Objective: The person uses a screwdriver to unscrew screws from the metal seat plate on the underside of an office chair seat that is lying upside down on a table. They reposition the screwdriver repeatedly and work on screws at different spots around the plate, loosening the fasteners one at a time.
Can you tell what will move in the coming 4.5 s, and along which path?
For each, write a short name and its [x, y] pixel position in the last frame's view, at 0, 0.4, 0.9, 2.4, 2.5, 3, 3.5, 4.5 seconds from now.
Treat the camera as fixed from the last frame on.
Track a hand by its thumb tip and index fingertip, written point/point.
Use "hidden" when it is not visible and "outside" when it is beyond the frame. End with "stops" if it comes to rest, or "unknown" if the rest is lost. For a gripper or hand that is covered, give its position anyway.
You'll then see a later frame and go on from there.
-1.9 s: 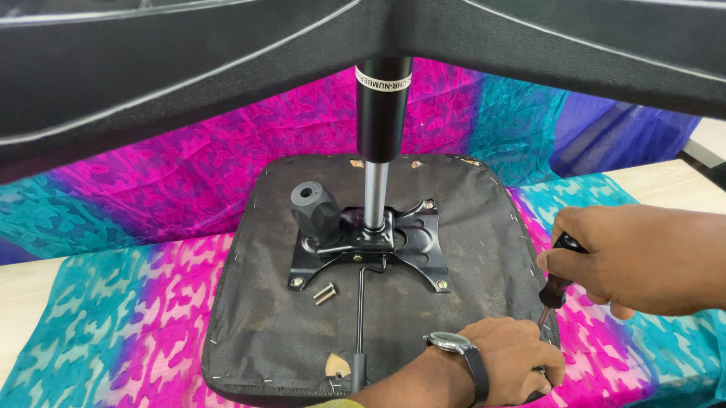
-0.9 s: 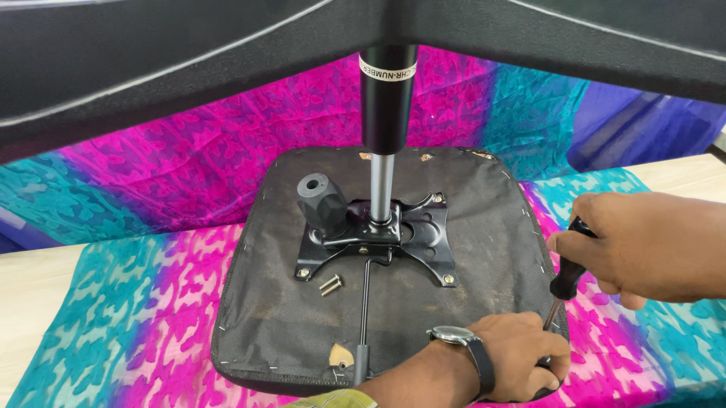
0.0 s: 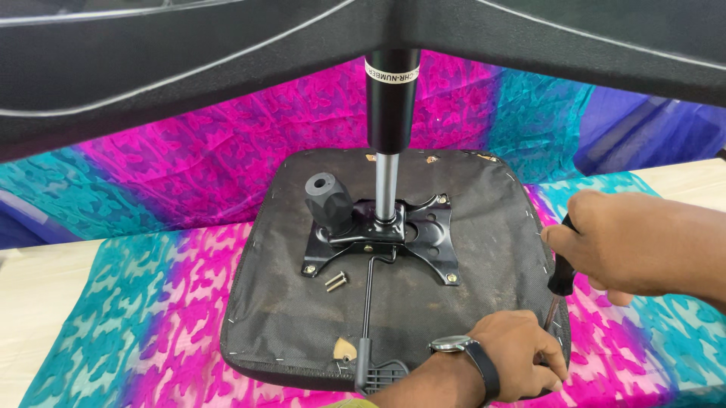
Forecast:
black-handled screwdriver: [561, 279] [565, 278] [564, 280] [561, 278] [563, 277] [576, 290] [578, 296] [571, 313]
left hand: [557, 386]/[560, 376] [563, 381]/[551, 369] [561, 386]/[558, 378] [565, 377]/[542, 361] [559, 381]/[538, 364] [515, 347]/[515, 320] [548, 359]/[546, 345] [552, 368]/[547, 358]
right hand: [559, 235]/[596, 253] [562, 236]/[599, 257] [553, 234]/[597, 256] [550, 245]/[593, 258] [558, 245]/[597, 255] [588, 264]/[604, 259] [588, 256]/[626, 273] [570, 280]/[590, 277]

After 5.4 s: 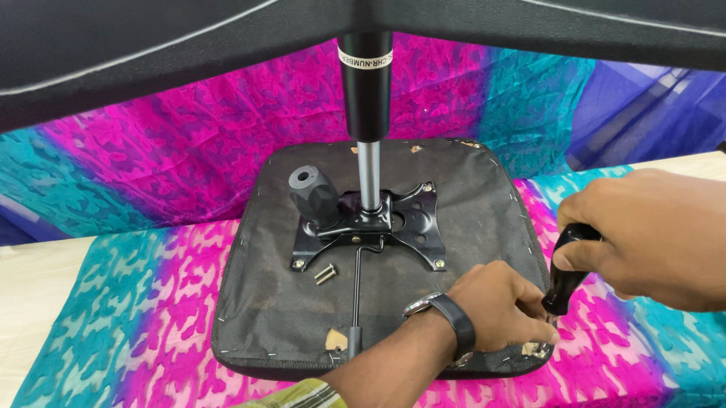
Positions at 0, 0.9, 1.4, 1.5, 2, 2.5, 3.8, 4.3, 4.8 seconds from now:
black-handled screwdriver: [560, 292] [578, 276] [575, 275] [571, 278] [574, 274] [561, 277] [577, 283] stops
left hand: [556, 340]/[540, 326] [591, 303]/[563, 284] [606, 310]/[590, 267] [595, 311]/[579, 257] [588, 299]/[552, 289] [584, 317]/[517, 303] [589, 324]/[561, 286] [587, 313]/[579, 284] [594, 323]/[544, 299]
right hand: [562, 256]/[581, 258] [579, 255]/[601, 249] [573, 266]/[569, 234] [591, 263]/[568, 231] [559, 245]/[592, 235] [548, 241]/[605, 245] [578, 261]/[581, 231] [587, 268]/[575, 233] [565, 251]/[589, 243]

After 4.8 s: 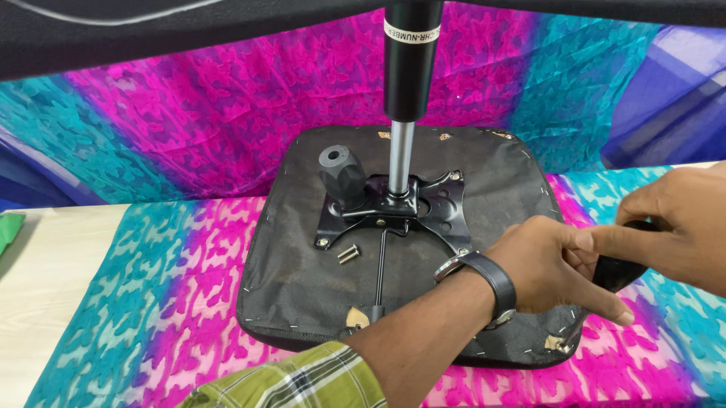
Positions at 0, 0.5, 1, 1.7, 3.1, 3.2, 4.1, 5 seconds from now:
black-handled screwdriver: [608, 280] [619, 281] [613, 284] [609, 279] [601, 283] [601, 280] [588, 268] [589, 267]
left hand: [621, 318]/[569, 292] [631, 321]/[594, 294] [621, 317]/[623, 286] [635, 311]/[620, 284] [603, 314]/[575, 289] [614, 315]/[573, 293] [613, 307]/[574, 284] [626, 299]/[566, 290]
right hand: [594, 246]/[619, 240] [606, 248]/[656, 251] [646, 268]/[622, 237] [616, 266]/[605, 228] [590, 259]/[610, 241] [579, 253]/[614, 247] [564, 246]/[605, 234] [568, 237]/[614, 224]

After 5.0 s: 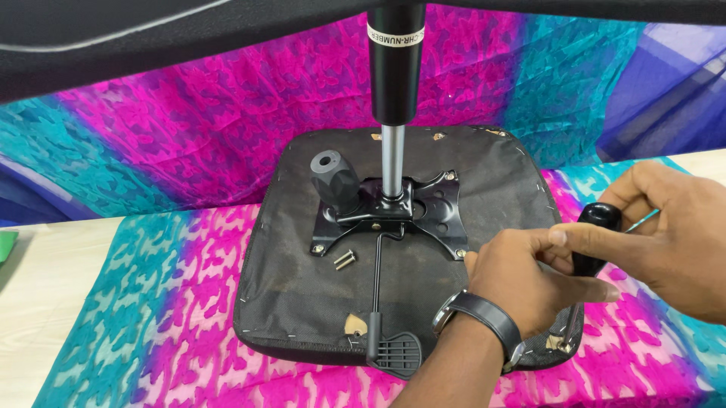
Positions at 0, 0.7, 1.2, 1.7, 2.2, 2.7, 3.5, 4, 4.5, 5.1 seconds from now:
black-handled screwdriver: [585, 265] [599, 270] [603, 274] [602, 270] [572, 265] [591, 263] [600, 266] [592, 271] [597, 269] [599, 268]
left hand: [623, 296]/[563, 289] [644, 306]/[584, 294] [614, 313]/[587, 265] [623, 305]/[589, 287] [583, 297]/[566, 283] [615, 291]/[578, 275] [633, 293]/[591, 274] [633, 315]/[576, 278] [602, 300]/[594, 287] [628, 294]/[600, 277]
right hand: [563, 235]/[610, 220] [583, 223]/[621, 215] [630, 239]/[610, 200] [594, 227]/[626, 227] [578, 233]/[580, 212] [583, 237]/[616, 234] [582, 232]/[626, 222] [585, 226]/[605, 215] [611, 232]/[608, 196] [599, 230]/[599, 204]

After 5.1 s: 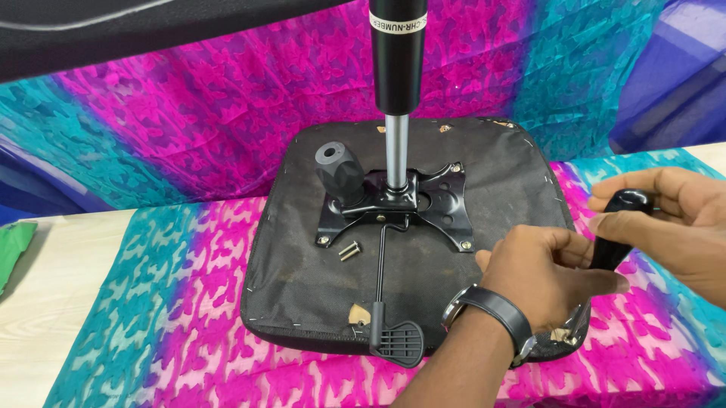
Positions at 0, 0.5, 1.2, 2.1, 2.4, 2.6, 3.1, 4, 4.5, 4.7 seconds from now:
black-handled screwdriver: [605, 260] [598, 262] [584, 262] [598, 264] [598, 261] [594, 263] [595, 265] [598, 265] [628, 252] [623, 243]
left hand: [634, 286]/[605, 269] [638, 295]/[586, 279] [630, 291]/[569, 283] [639, 295]/[582, 281] [616, 285]/[596, 270] [637, 287]/[593, 254] [616, 289]/[596, 279] [606, 290]/[597, 273] [565, 322]/[576, 316] [567, 349]/[584, 342]
right hand: [605, 221]/[606, 195] [579, 224]/[619, 214] [576, 231]/[578, 194] [587, 239]/[614, 227] [608, 215]/[598, 183] [597, 219]/[603, 187] [607, 234]/[589, 200] [600, 241]/[593, 215] [611, 214]/[668, 221] [615, 215]/[657, 225]

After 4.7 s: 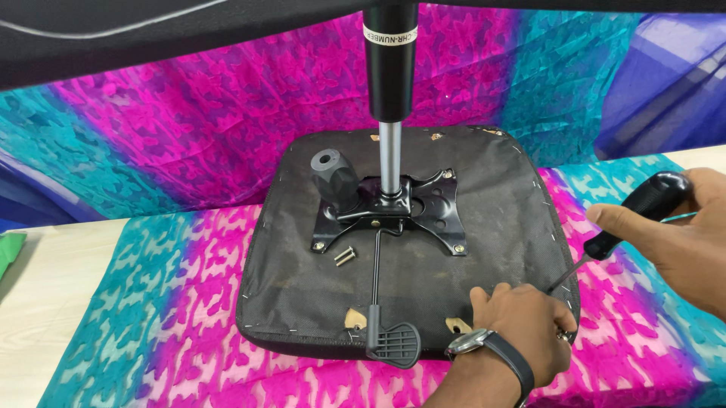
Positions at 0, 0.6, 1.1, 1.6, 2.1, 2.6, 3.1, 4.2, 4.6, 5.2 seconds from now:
black-handled screwdriver: [606, 241] [599, 241] [595, 242] stops
left hand: [557, 346]/[572, 339] [570, 343]/[567, 330] [563, 351]/[561, 345] [567, 359]/[556, 343] [557, 354]/[558, 343] [561, 355]/[554, 349] [561, 350]/[560, 338] [564, 356]/[562, 348] [561, 338]/[572, 323] [575, 344]/[557, 301]
right hand: [597, 215]/[637, 224] [591, 214]/[628, 227] [586, 211]/[622, 223] [583, 213]/[628, 220] [585, 212]/[623, 221] [586, 214]/[620, 235] [585, 213]/[620, 231] [579, 212]/[620, 232] [571, 213]/[617, 226] [582, 216]/[621, 237]

